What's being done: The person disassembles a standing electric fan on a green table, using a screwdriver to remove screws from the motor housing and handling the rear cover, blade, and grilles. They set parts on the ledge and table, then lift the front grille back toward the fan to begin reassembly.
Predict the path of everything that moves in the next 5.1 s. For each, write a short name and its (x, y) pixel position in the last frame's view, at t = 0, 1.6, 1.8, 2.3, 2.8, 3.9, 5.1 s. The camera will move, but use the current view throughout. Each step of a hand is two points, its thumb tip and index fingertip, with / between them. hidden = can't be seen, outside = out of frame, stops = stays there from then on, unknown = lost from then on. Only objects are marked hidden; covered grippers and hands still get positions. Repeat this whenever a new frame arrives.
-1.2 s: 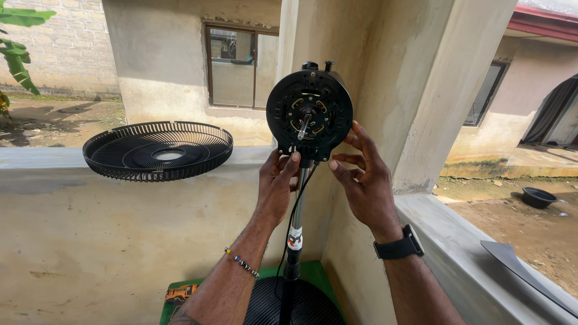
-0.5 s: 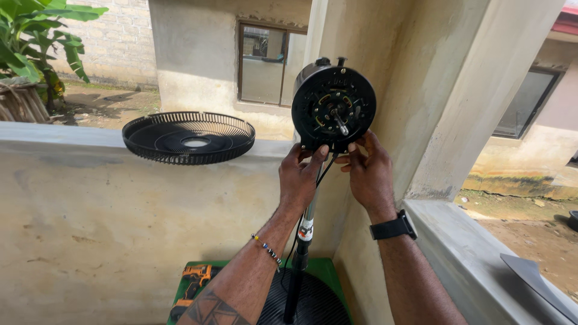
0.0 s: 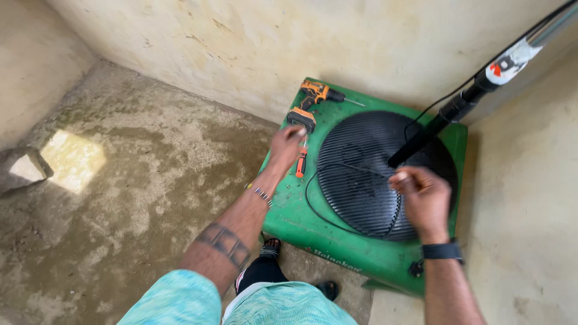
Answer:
black round fan grille: outside outside outside outside outside (353, 109) (411, 158)
left hand: (307, 132)/(309, 127) (362, 101)/(368, 104) outside outside (273, 34)/(264, 0) (254, 105)/(255, 94) (304, 109)/(314, 89)
right hand: (404, 175)/(402, 172) (408, 196)/(409, 196) (392, 120)/(391, 117) (383, 10)/(395, 4) (425, 2)/outside (487, 149)/(497, 138) (503, 217)/(497, 209)

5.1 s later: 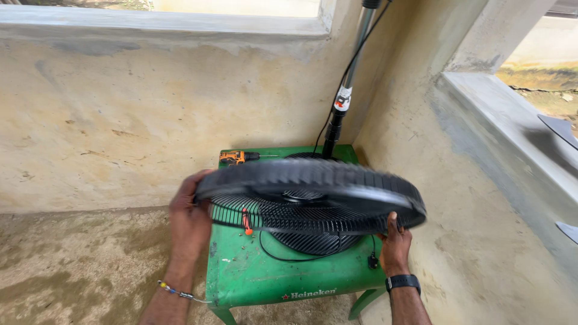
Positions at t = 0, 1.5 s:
black round fan grille: (307, 199) (314, 217)
left hand: (207, 193)/(210, 174) (216, 231)/(214, 224)
right hand: (392, 214)/(387, 209) (431, 212)/(438, 194)

